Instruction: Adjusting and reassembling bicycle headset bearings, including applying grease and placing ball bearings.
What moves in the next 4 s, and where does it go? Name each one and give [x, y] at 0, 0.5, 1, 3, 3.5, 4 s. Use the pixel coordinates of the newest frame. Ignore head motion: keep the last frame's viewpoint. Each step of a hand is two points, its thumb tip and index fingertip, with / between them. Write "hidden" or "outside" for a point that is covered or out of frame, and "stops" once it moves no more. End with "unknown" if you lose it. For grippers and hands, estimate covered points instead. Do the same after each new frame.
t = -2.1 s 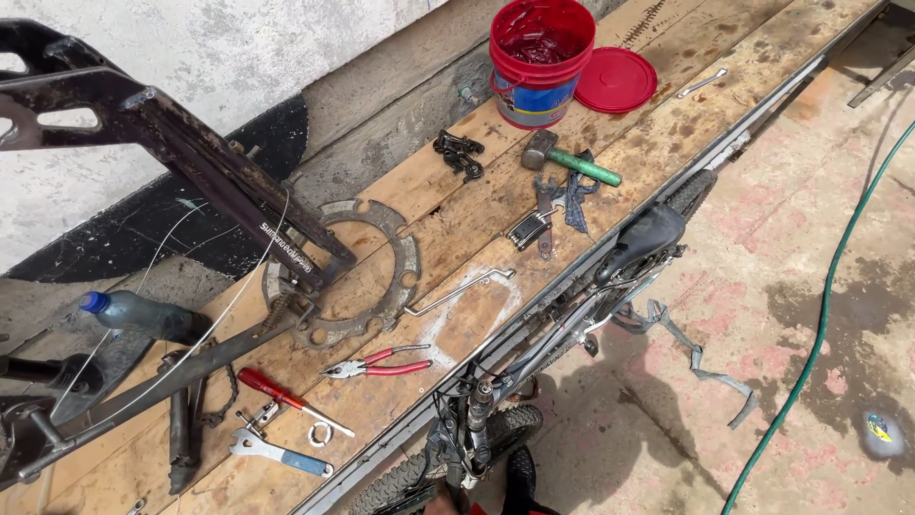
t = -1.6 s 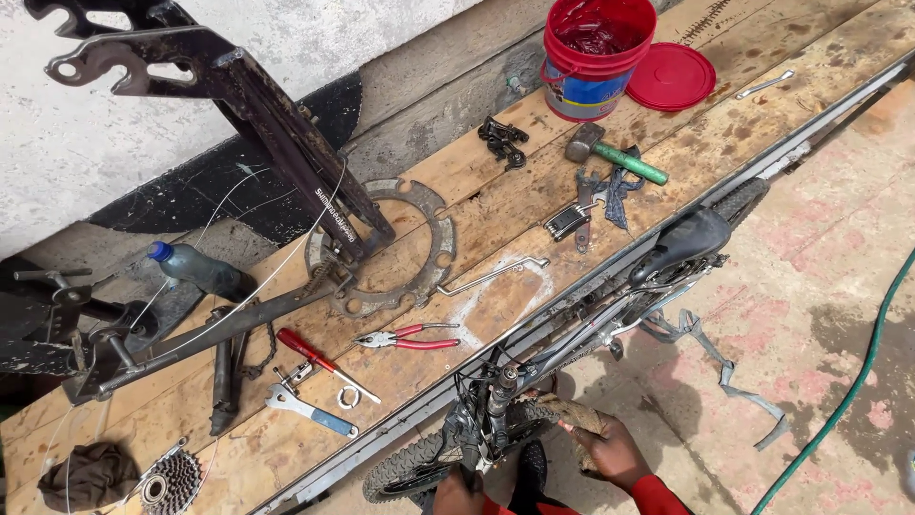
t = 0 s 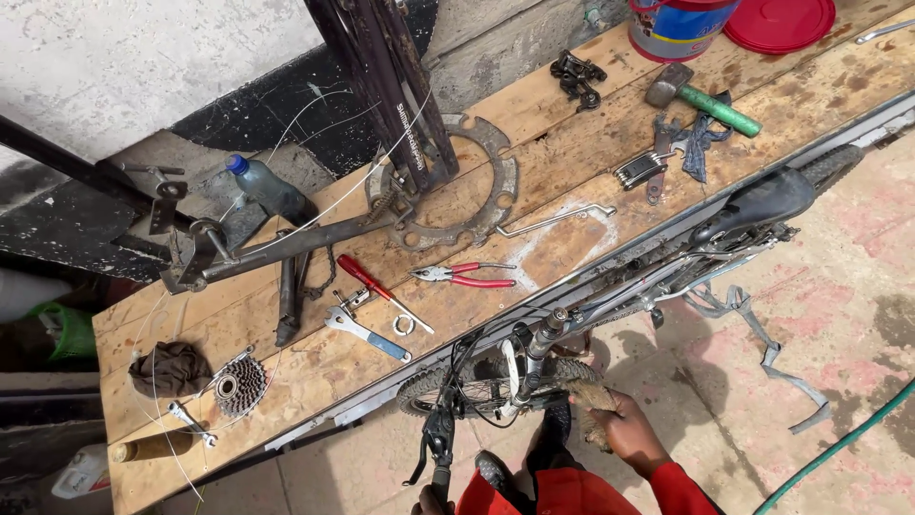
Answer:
black handlebar with brake levers: hidden [443, 493] [497, 482] [489, 459] [508, 417] [527, 359]
dirty tan rag: [593, 405] [465, 472] [518, 427] hidden hidden [709, 372]
right hand: [588, 405]/[596, 392] [463, 493]/[449, 467] [520, 495]/[514, 460] unknown

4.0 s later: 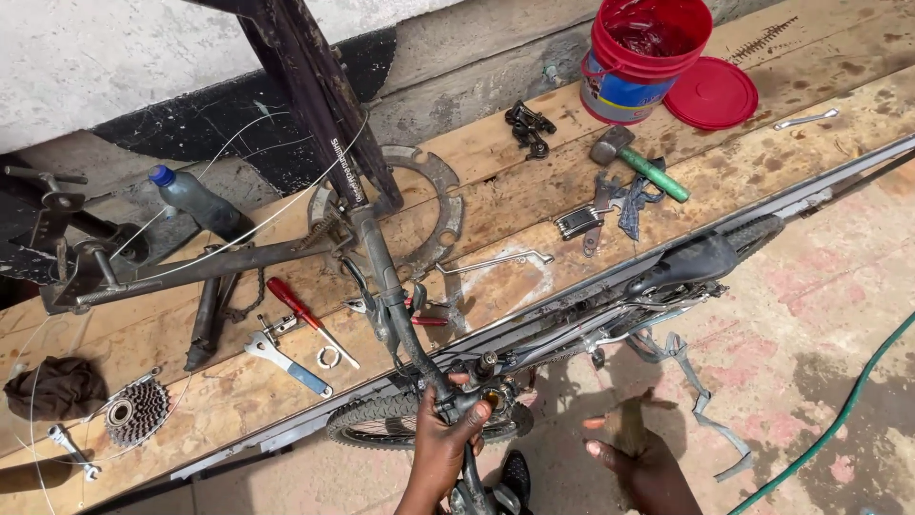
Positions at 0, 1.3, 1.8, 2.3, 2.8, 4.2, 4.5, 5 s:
grey bicycle with black saddle: [586, 329] [584, 339] [608, 346] [624, 340] [626, 348] [641, 348] [654, 342] [654, 351]
black handlebar with brake levers: [449, 403] [450, 398] [480, 397] [518, 393] [532, 403] [546, 422] [549, 428] [554, 439]
dirty tan rag: [629, 425] [493, 428] [517, 434] [542, 423] [538, 444] [568, 454] [642, 455] [665, 422]
left hand: [485, 407]/[452, 380] [481, 389]/[461, 384] [509, 389]/[489, 387] [548, 382]/[513, 380] [563, 395]/[519, 390] [577, 410]/[548, 418] [581, 412]/[536, 415] [587, 436]/[559, 427]
right hand: [594, 444]/[587, 428] [471, 431]/[476, 446] [496, 446]/[503, 452] [523, 438]/[532, 447] [525, 459]/[529, 462] [559, 476]/[559, 473] [637, 454]/[618, 428] [664, 388]/[643, 381]

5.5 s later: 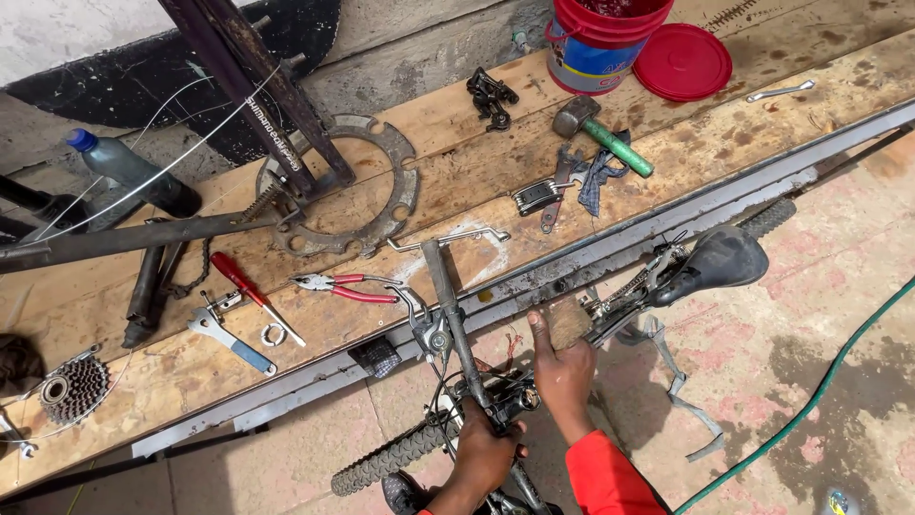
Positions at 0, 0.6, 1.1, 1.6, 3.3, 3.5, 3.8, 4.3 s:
grey bicycle with black saddle: [598, 329] [575, 337] [601, 319] [589, 326] [590, 335] stops
black handlebar with brake levers: [489, 418] [485, 410] [483, 412] [487, 412] [472, 403] stops
dirty tan rag: [566, 323] [623, 273] [572, 320] [520, 321] hidden [540, 428] [550, 415] [569, 460]
headset bearing ring: hidden hidden hidden hidden hidden hidden [501, 408] [522, 427]
left hand: [520, 418]/[492, 400] [511, 418]/[475, 390] [508, 420]/[473, 387] [511, 425]/[460, 385] [528, 415]/[532, 405] [510, 412]/[510, 408] [505, 417]/[497, 409] [501, 435]/[510, 436]
right hand: [536, 318]/[549, 355] [587, 278]/[579, 292] [563, 325]/[592, 330] [508, 331]/[508, 339] unknown

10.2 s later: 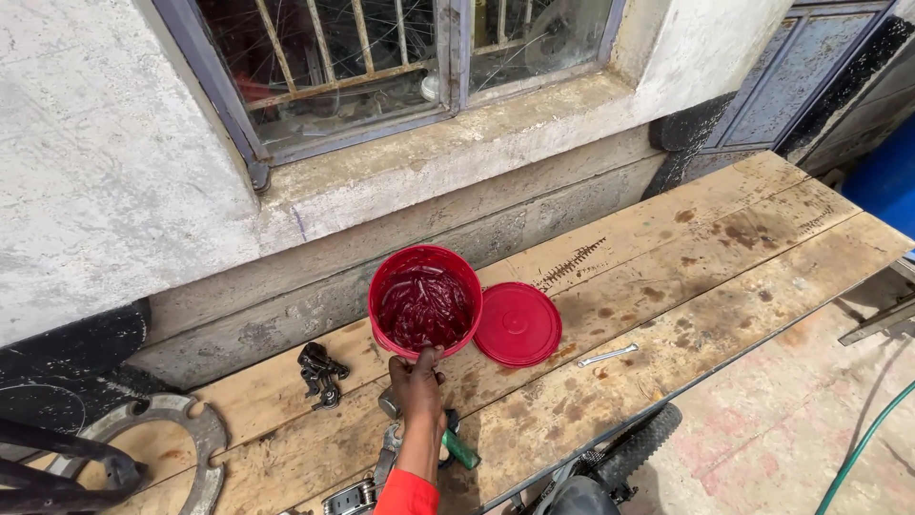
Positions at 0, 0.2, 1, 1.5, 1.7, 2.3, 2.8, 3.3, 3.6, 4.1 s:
red grease bucket: [425, 303] [439, 315] [459, 324] [461, 327] [453, 319] [416, 296] [424, 298] stops
headset bearing ring: hidden hidden hidden hidden hidden hidden [669, 501] outside outside outside
small thin grease applicator stick: hidden hidden [469, 382] [473, 367] [510, 369] [679, 463] outside outside outside outside
left hand: [439, 348]/[416, 359] [452, 372]/[430, 360] [475, 390]/[442, 363] [481, 390]/[447, 360] [475, 378]/[440, 354] [419, 333]/[420, 354] [668, 497]/[665, 474] outside/[724, 510] outside outside

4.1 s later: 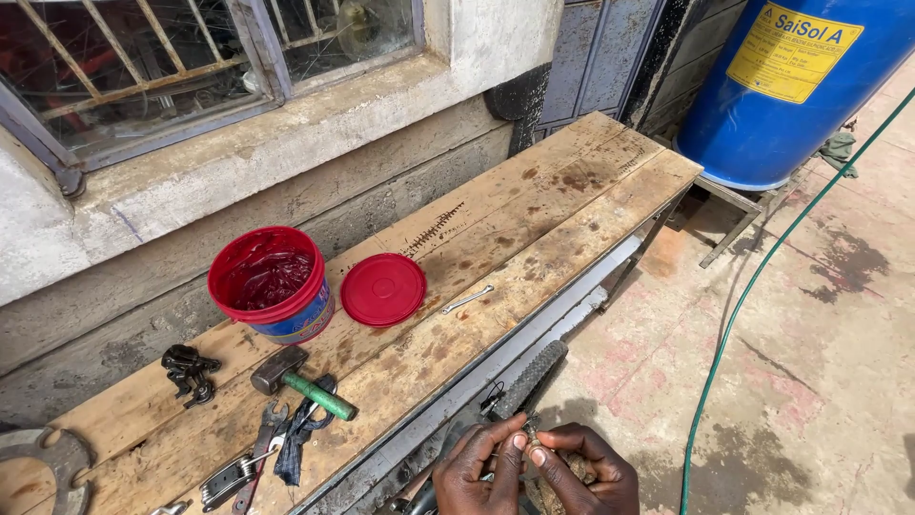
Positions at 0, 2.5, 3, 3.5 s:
dirty tan rag: [572, 472] outside outside outside
headset bearing ring: [520, 433] [608, 488] outside outside
small thin grease applicator stick: [532, 435] [604, 474] hidden hidden
folding hex key multi-tool: [227, 482] hidden hidden outside
right hand: [532, 451]/[538, 448] [607, 497]/[615, 490] outside outside

